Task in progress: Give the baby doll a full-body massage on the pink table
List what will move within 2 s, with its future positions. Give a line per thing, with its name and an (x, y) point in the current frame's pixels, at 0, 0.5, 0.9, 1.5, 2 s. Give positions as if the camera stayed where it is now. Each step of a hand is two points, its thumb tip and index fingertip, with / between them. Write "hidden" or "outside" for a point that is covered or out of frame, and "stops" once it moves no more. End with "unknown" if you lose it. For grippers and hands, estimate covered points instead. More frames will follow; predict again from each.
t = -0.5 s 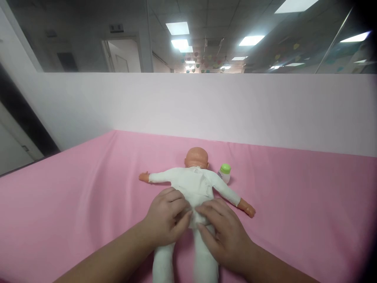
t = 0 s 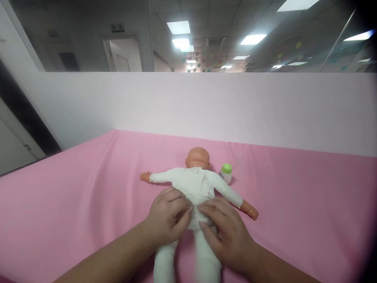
baby doll in white onesie: (195, 197) (196, 199) (195, 207) stops
left hand: (188, 211)/(194, 208) (190, 212)/(196, 204) (189, 207)/(193, 205) (191, 211)/(199, 195) (190, 214)/(198, 187)
right hand: (205, 223)/(197, 209) (202, 228)/(196, 205) (205, 219)/(198, 208) (203, 218)/(199, 196) (203, 219)/(200, 192)

